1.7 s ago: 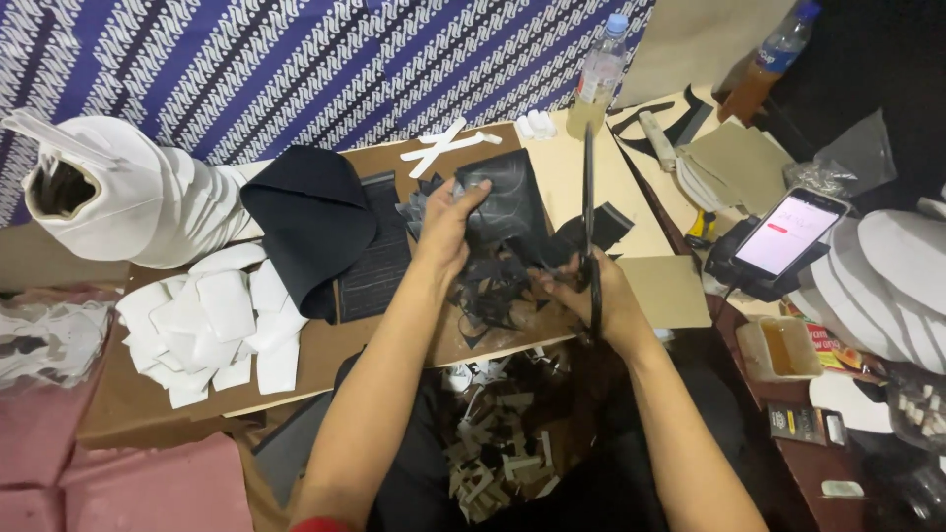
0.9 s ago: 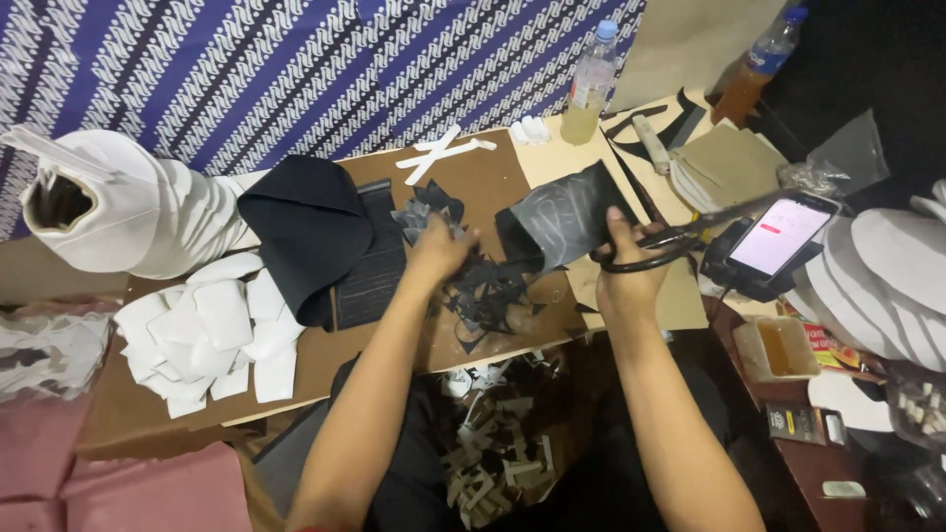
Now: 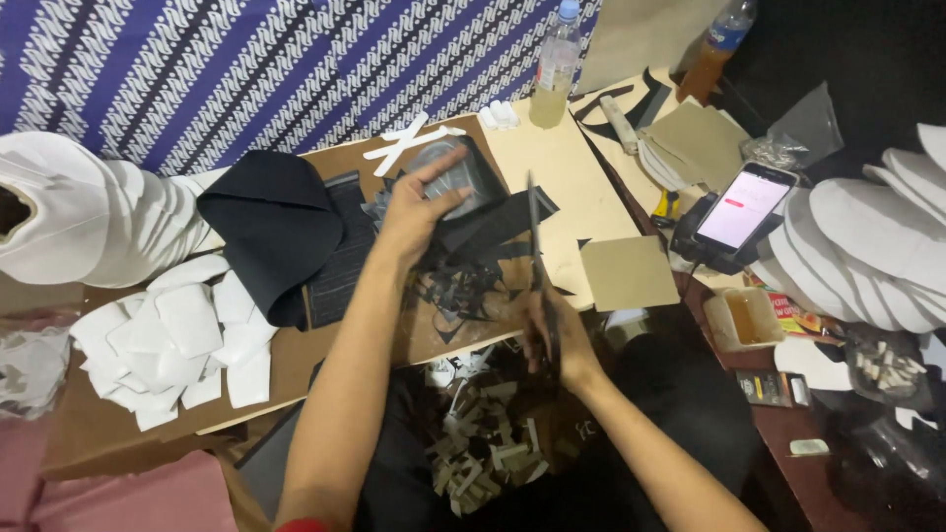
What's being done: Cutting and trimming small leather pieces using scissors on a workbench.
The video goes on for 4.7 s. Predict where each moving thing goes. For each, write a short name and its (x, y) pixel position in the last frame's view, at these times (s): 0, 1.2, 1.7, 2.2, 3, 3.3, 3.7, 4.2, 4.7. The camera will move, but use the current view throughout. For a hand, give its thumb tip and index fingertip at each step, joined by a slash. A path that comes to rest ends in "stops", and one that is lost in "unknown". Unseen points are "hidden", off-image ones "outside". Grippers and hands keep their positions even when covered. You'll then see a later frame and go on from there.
large black scissors: (540, 278) (509, 292) (510, 289) (510, 288) (516, 284) (515, 280) (514, 280) (515, 274) (508, 273)
black leather piece with traced outlines: (455, 177) (466, 206) (469, 204) (469, 204) (477, 215) (474, 215) (472, 216) (478, 226) (473, 224)
left hand: (474, 194)/(462, 151) (488, 239)/(470, 174) (491, 238)/(471, 172) (492, 240)/(472, 172) (508, 252)/(487, 170) (504, 254)/(482, 171) (501, 254)/(480, 169) (502, 269)/(488, 174) (478, 188)/(478, 200)
right hand: (533, 289)/(525, 319) (503, 309)/(499, 330) (506, 308)/(507, 336) (510, 305)/(512, 349) (514, 296)/(516, 339) (515, 295)/(518, 343) (517, 301)/(518, 349) (525, 284)/(514, 327) (507, 288)/(499, 321)

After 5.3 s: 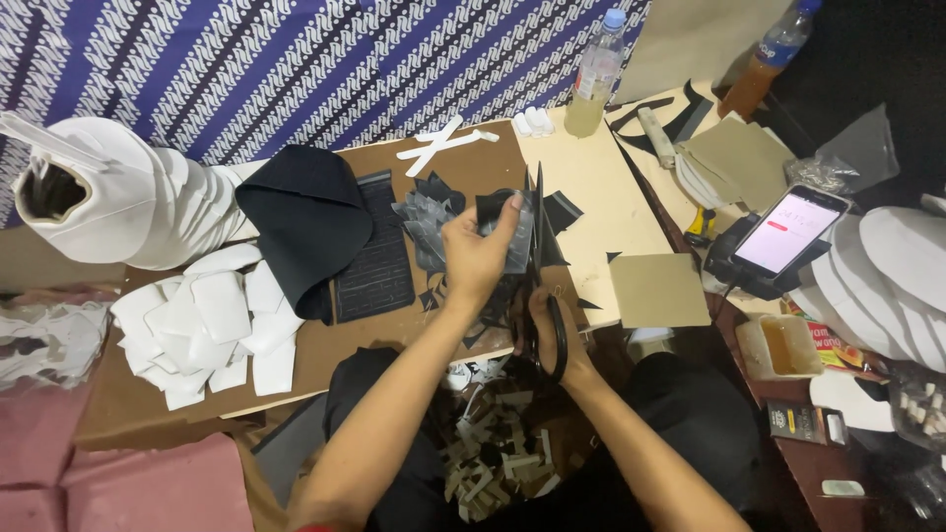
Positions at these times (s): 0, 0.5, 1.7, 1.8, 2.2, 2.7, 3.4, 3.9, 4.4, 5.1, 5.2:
large black scissors: (537, 273) (537, 274) (538, 271) (540, 271) (557, 253) (542, 271) (546, 269) (543, 275) (541, 284) stops
left hand: (521, 201)/(519, 211) (522, 202)/(516, 209) (519, 195)/(517, 220) (523, 201)/(519, 220) (535, 196)/(525, 216) (524, 202)/(520, 218) (525, 203)/(520, 219) (526, 207)/(517, 228) (507, 203)/(498, 219) (512, 219)/(505, 232) (510, 218)/(504, 229)
right hand: (541, 284)/(515, 331) (545, 288)/(522, 326) (550, 287)/(523, 323) (554, 290)/(527, 325) (561, 263)/(551, 310) (544, 290)/(521, 308) (552, 294)/(524, 311) (551, 300)/(533, 325) (543, 306)/(542, 337) (552, 309)/(542, 337) (554, 306)/(544, 339)

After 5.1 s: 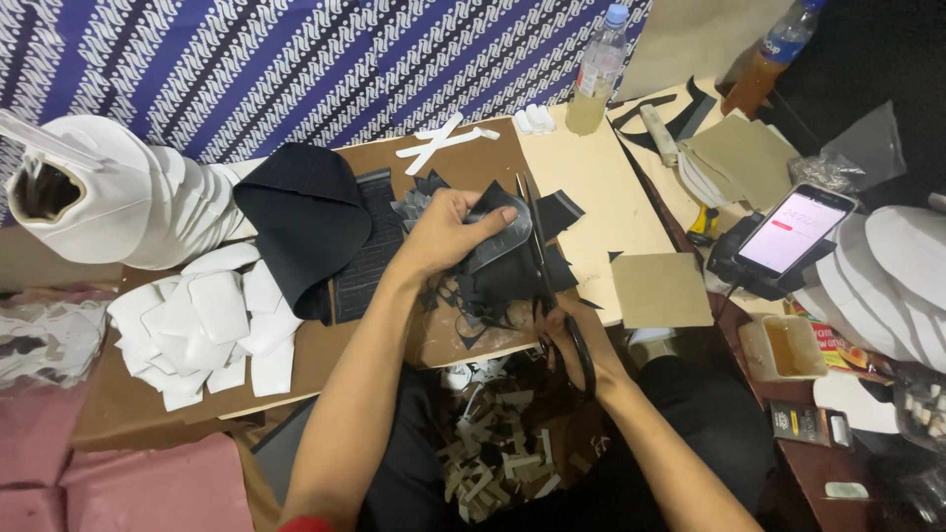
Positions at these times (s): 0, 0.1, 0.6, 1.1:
large black scissors: (544, 284) (545, 284) (561, 263) (531, 274)
black leather piece with traced outlines: (498, 228) (496, 228) (527, 196) (498, 219)
left hand: (513, 218)/(505, 231) (511, 217)/(505, 228) (474, 194)/(466, 192) (506, 204)/(495, 184)
right hand: (553, 308)/(543, 337) (555, 306)/(545, 338) (567, 283)/(532, 317) (529, 290)/(517, 326)

